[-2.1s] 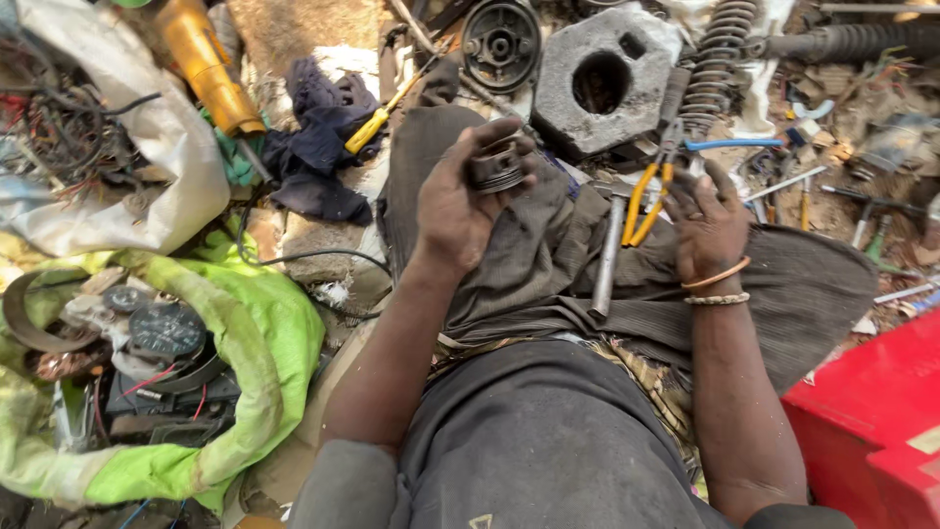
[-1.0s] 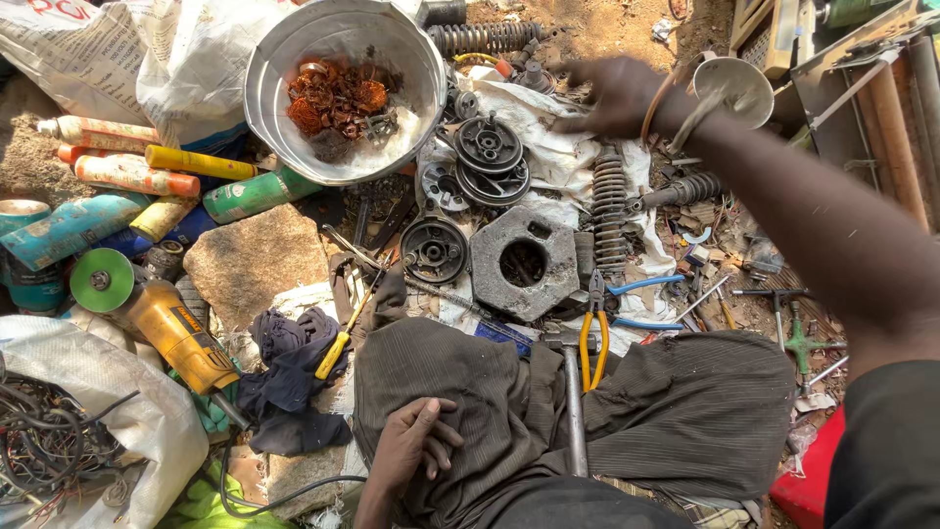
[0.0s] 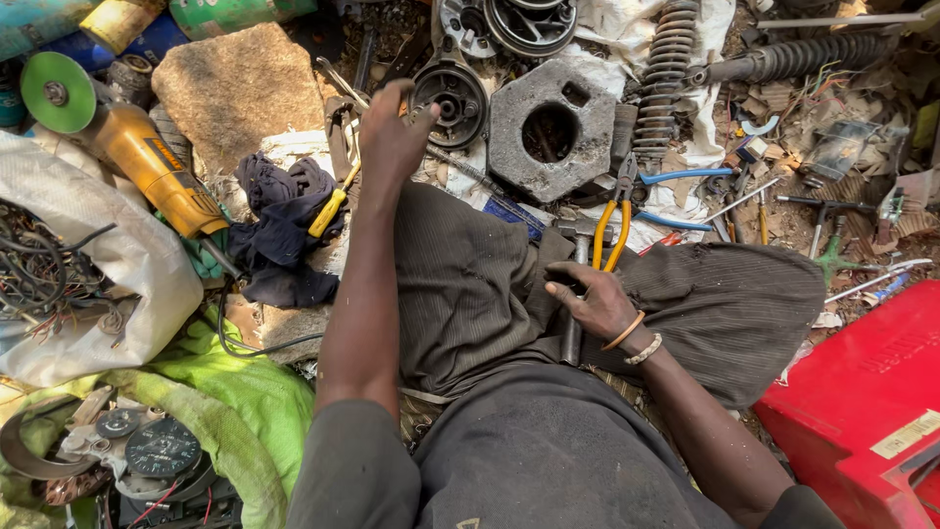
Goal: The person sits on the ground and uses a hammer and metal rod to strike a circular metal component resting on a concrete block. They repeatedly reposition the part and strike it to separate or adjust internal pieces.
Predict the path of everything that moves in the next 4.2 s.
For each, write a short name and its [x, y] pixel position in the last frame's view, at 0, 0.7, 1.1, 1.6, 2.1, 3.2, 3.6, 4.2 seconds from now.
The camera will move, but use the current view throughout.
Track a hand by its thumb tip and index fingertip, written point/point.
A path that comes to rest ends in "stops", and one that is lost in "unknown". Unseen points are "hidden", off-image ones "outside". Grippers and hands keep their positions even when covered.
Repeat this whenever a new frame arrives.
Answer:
black round brake plate: [446, 103] [489, 119] [601, 92] outside stops
left hand: [435, 112]/[411, 90] [479, 131]/[467, 112] [467, 23]/[442, 28] [495, 59]/[441, 32] [495, 64]/[441, 29] [499, 52]/[446, 14] [495, 58]/[440, 27] [493, 65]/[439, 37]
right hand: [547, 287]/[550, 265] [544, 181]/[583, 118] [607, 84]/[616, 79] outside outside outside outside outside

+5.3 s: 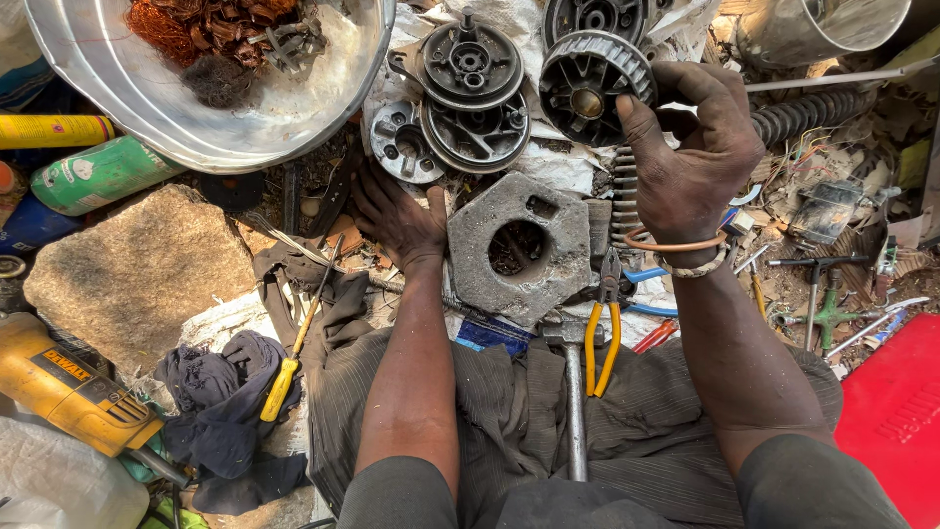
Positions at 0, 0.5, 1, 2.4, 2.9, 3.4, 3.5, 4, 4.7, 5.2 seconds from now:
black round brake plate: [595, 15] [595, 15] [595, 15] [568, 69] hidden hidden hidden hidden hidden hidden
large ribbed silver-rimmed brake plate: [476, 126] [476, 126] [476, 126] [476, 126] [476, 126] [476, 126] [476, 126] [450, 121] hidden hidden
silver sprocket hub with holes: [407, 141] [407, 141] [407, 141] [407, 141] [407, 141] [407, 141] [407, 141] [407, 141] [407, 141] [449, 124]
round finned clutch hub: [595, 88] [574, 251] [528, 274] [506, 271] stops
brownish round metal disc: hidden hidden hidden hidden hidden hidden [574, 31] [556, 154] stops
left hand: [436, 182]/[370, 163] [435, 186]/[366, 166] [433, 193]/[388, 183] [465, 204]/[424, 198] [462, 206]/[422, 199] [464, 206]/[424, 199] [463, 206]/[424, 199] [461, 204]/[421, 201] [461, 201]/[425, 197] [460, 197]/[424, 192]
right hand: [620, 100]/[652, 76] [602, 246]/[589, 237] [558, 268]/[567, 254] [553, 50]/[572, 43] [519, 28]/[534, 27] unknown

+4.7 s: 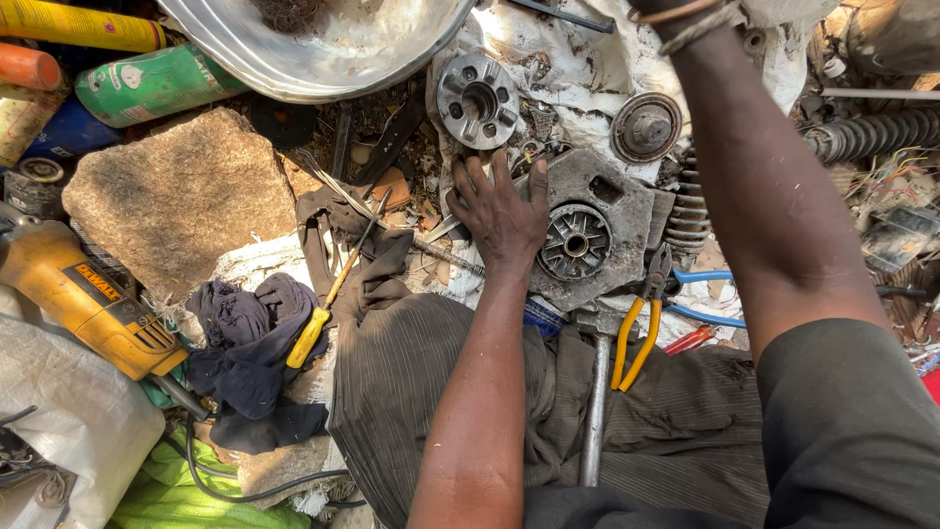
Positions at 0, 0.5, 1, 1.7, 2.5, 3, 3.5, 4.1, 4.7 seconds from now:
silver sprocket hub with holes: [477, 101] [552, 79] [659, 176] [736, 243] [729, 237] stops
yellow-handled pliers: [640, 326] [640, 326] [640, 326] [640, 326] [630, 310] [766, 332] [768, 303] stops
steel hammer with metal handle: [598, 394] [598, 394] [598, 394] [598, 394] [598, 394] [598, 394] [598, 394] [579, 388] [580, 386]
left hand: [542, 166]/[498, 155] [543, 162]/[499, 150] [546, 159]/[500, 147] [586, 313]/[574, 227] [554, 291]/[527, 220] [394, 211]/[384, 196] [337, 326]/[316, 278] [309, 204]/[302, 189] [306, 192]/[325, 185]
right hand: [573, 58]/[609, 29] [585, 71]/[572, 70] [729, 186]/[704, 176] [780, 280]/[767, 261] [612, 359]/[656, 318] [799, 388]/[800, 368] [684, 334]/[691, 313] [574, 393]/[591, 372] [572, 409]/[591, 358]

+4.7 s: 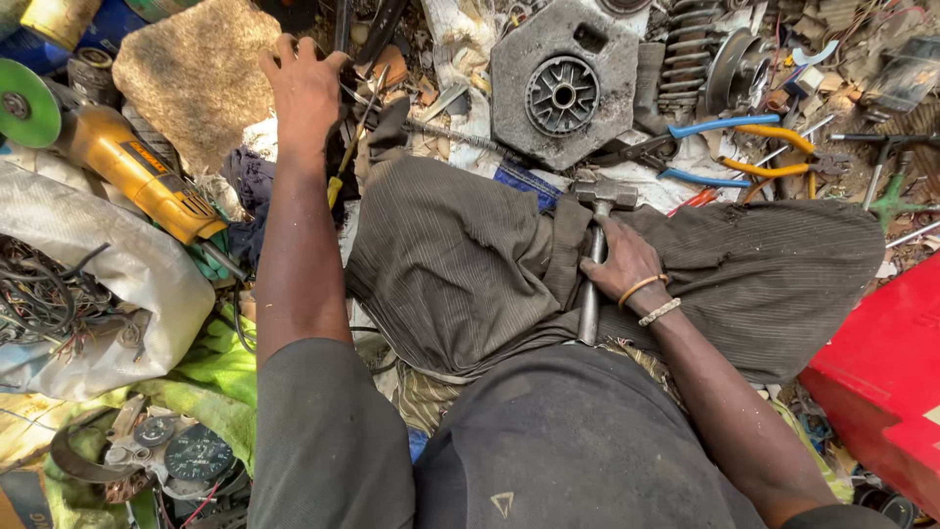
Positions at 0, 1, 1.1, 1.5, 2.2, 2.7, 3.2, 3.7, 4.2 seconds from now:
steel hammer with metal handle: [596, 253] [599, 266] [604, 259] [619, 227] [607, 242] [612, 243] [614, 237] [623, 234] [629, 230]
thick steel punch rod: [344, 25] [344, 25] [344, 25] [344, 25] [344, 25] [344, 25] [353, 5] [559, 23] [586, 32]
right hand: [585, 264]/[603, 216] [594, 275]/[609, 226] [593, 272]/[611, 221] [605, 223]/[601, 209] [597, 230]/[597, 209] [599, 231]/[601, 208] [600, 223]/[600, 202] [607, 220]/[605, 202] [609, 218]/[609, 205]

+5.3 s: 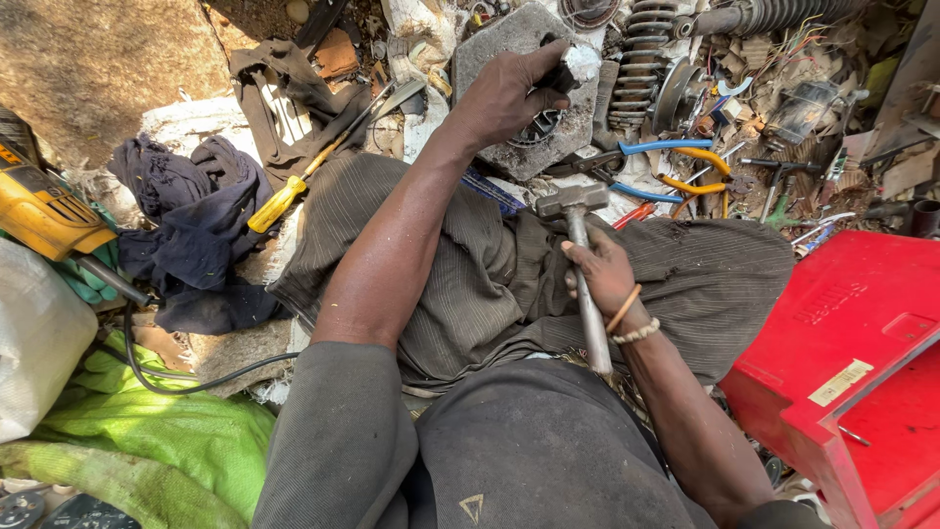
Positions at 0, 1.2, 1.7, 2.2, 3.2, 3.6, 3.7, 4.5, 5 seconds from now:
steel hammer with metal handle: [583, 264] [783, 167] [833, 146] [756, 123] [750, 190] [752, 187] [787, 180] [857, 182] [544, 217]
thick steel punch rod: [567, 73] [553, 71] [558, 84] [551, 72] [569, 75] [573, 82] [575, 85] [567, 82] [412, 91]
left hand: [568, 98]/[571, 62] [564, 96]/[554, 72] [559, 105]/[567, 63] [552, 96]/[546, 73] [564, 103]/[577, 55] [565, 107]/[578, 61] [565, 108]/[579, 63] [565, 112]/[576, 68] [419, 117]/[406, 102]
right hand: [564, 242]/[575, 215] [720, 213]/[838, 167] [743, 201]/[880, 152] [685, 178]/[783, 108] [693, 223]/[783, 170] [702, 220]/[794, 163] [719, 219]/[819, 158] [786, 208]/[896, 162] [532, 240]/[556, 186]

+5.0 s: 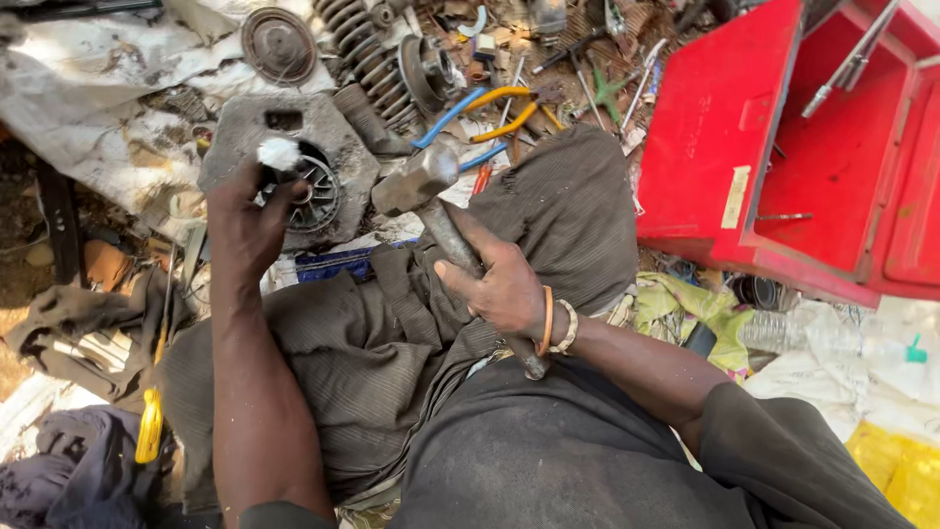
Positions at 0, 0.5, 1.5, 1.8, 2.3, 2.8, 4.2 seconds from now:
steel hammer with metal handle: [448, 242] [563, 250] [605, 187] [667, 143] [643, 152] [613, 167] [563, 258]
thick steel punch rod: [282, 166] [406, 72] [438, 90] [440, 82] [433, 85] [404, 80] [361, 77]
left hand: [303, 185]/[286, 175] [423, 98]/[404, 70] [446, 119]/[437, 77] [447, 119]/[439, 77] [435, 122]/[427, 86] [425, 102]/[416, 77] [388, 76]/[380, 74]
right hand: [441, 270]/[453, 208] [544, 265]/[565, 207] [584, 222]/[620, 160] [575, 167]/[605, 107] [507, 169]/[521, 120] [569, 206]/[592, 171] [536, 279]/[543, 244]

